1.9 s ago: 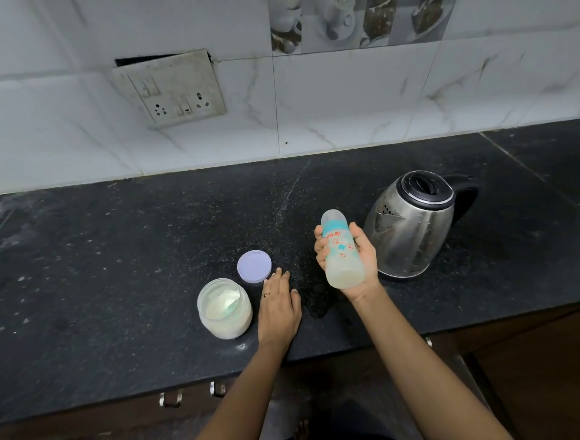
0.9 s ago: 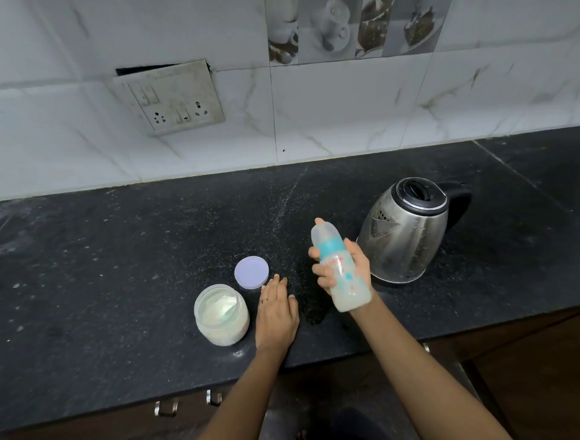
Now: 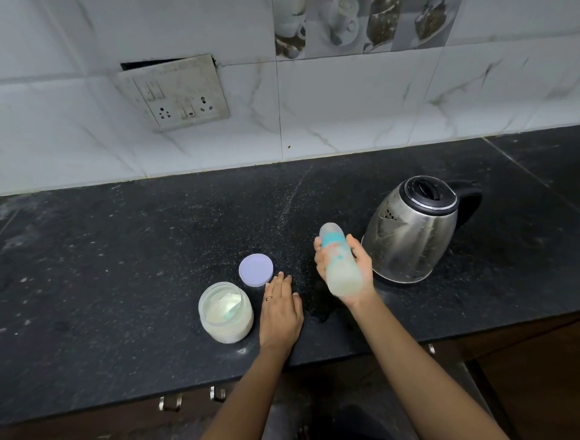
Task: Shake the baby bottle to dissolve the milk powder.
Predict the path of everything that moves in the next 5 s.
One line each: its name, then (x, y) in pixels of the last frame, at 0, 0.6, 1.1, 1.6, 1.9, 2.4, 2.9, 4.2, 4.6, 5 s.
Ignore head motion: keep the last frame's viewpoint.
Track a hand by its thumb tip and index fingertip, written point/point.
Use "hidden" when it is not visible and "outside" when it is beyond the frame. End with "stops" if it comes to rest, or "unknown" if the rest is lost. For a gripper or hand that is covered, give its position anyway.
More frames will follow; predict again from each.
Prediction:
baby bottle with teal collar: (340, 260) (345, 256) (343, 257) (351, 270) (350, 266) (351, 257) (348, 252) (349, 256) (338, 245) (349, 257)
right hand: (339, 237)/(314, 238) (347, 235)/(324, 235) (341, 235)/(318, 235) (338, 235)/(315, 227) (337, 234)/(317, 225) (340, 227)/(318, 222) (339, 222)/(316, 224) (337, 226)/(308, 227) (341, 230)/(312, 231) (339, 236)/(317, 236)

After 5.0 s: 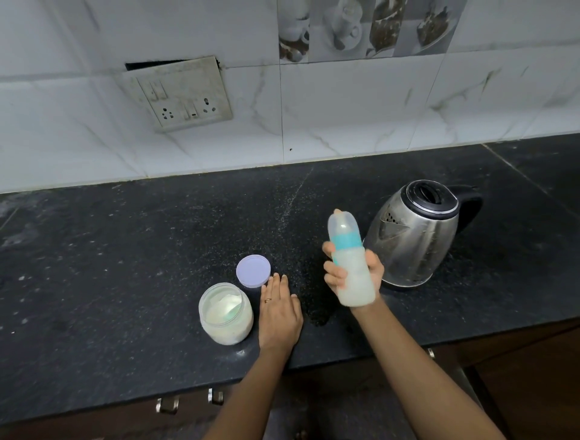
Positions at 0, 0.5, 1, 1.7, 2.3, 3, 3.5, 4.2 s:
baby bottle with teal collar: (350, 259) (334, 247) (348, 247) (335, 240) (335, 258) (343, 241) (306, 267) (327, 235)
right hand: (341, 239)/(319, 238) (344, 230)/(319, 225) (338, 229)/(310, 230) (336, 225)/(315, 218) (341, 238)/(316, 233) (331, 235)/(350, 209) (293, 264)/(312, 218) (317, 227)/(344, 194)

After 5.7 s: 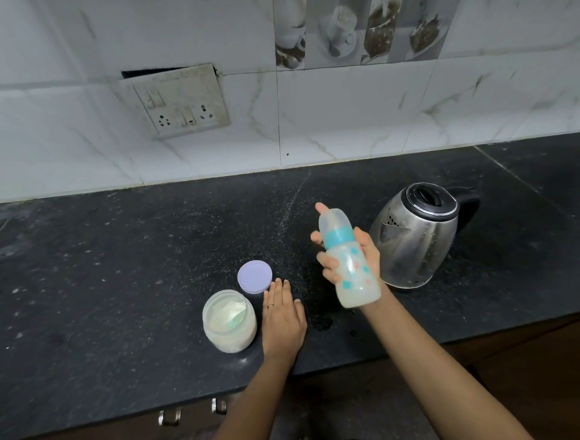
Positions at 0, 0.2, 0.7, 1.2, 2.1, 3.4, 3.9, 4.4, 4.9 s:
baby bottle with teal collar: (348, 259) (345, 260) (358, 253) (343, 257) (356, 247) (338, 256) (330, 266) (342, 244) (337, 256)
right hand: (338, 220)/(315, 215) (333, 227)/(310, 224) (347, 221)/(319, 215) (344, 231)/(315, 232) (358, 219)/(324, 227) (338, 233)/(315, 236) (328, 236)/(305, 242) (348, 221)/(316, 221) (335, 235)/(311, 234)

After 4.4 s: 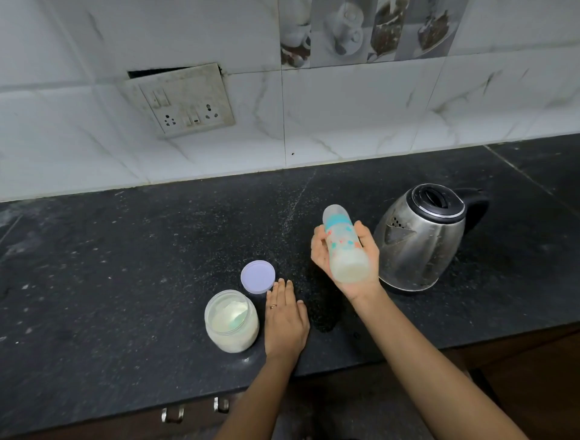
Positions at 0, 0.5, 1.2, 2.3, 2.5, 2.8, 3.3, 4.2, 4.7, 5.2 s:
baby bottle with teal collar: (344, 245) (340, 258) (338, 266) (340, 249) (342, 244) (330, 253) (333, 259) (334, 250) (327, 270) (338, 267)
right hand: (351, 223)/(319, 222) (337, 237)/(313, 234) (336, 247)/(313, 241) (346, 234)/(317, 229) (354, 221)/(323, 219) (334, 230)/(316, 233) (334, 238)/(317, 236) (337, 224)/(318, 224) (319, 242)/(301, 242) (334, 243)/(313, 241)

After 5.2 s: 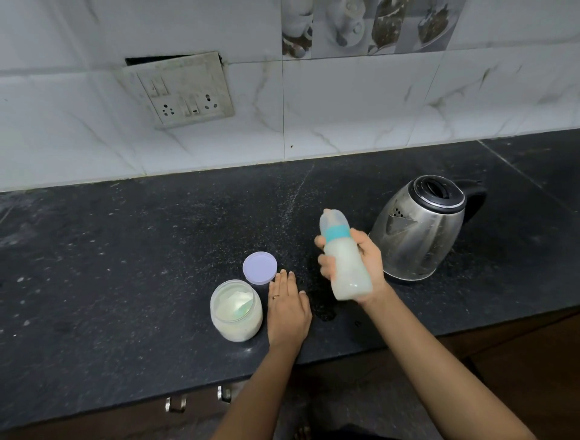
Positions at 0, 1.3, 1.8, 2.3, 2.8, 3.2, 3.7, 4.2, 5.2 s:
baby bottle with teal collar: (343, 256) (354, 242) (341, 251) (342, 257) (341, 244) (340, 258) (347, 260) (338, 262) (339, 258)
right hand: (341, 232)/(319, 230) (353, 215)/(324, 223) (340, 228)/(312, 236) (352, 241)/(321, 234) (349, 221)/(327, 226) (332, 230)/(319, 220) (342, 241)/(326, 234) (335, 242)/(318, 226) (345, 235)/(326, 238)

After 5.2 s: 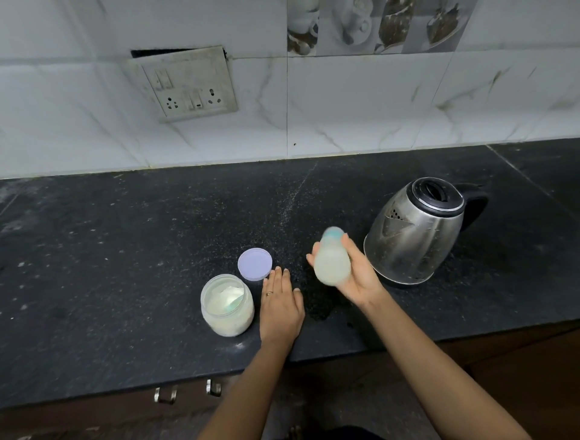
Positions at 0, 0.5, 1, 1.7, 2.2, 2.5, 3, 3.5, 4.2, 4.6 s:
baby bottle with teal collar: (332, 258) (329, 253) (325, 261) (327, 247) (334, 245) (337, 240) (347, 245) (345, 252) (346, 245) (330, 236)
right hand: (338, 234)/(321, 237) (336, 233)/(321, 232) (329, 241)/(317, 240) (338, 221)/(321, 227) (335, 231)/(316, 225) (334, 217)/(305, 216) (342, 220)/(324, 217) (340, 227)/(321, 224) (350, 221)/(317, 226) (331, 222)/(307, 218)

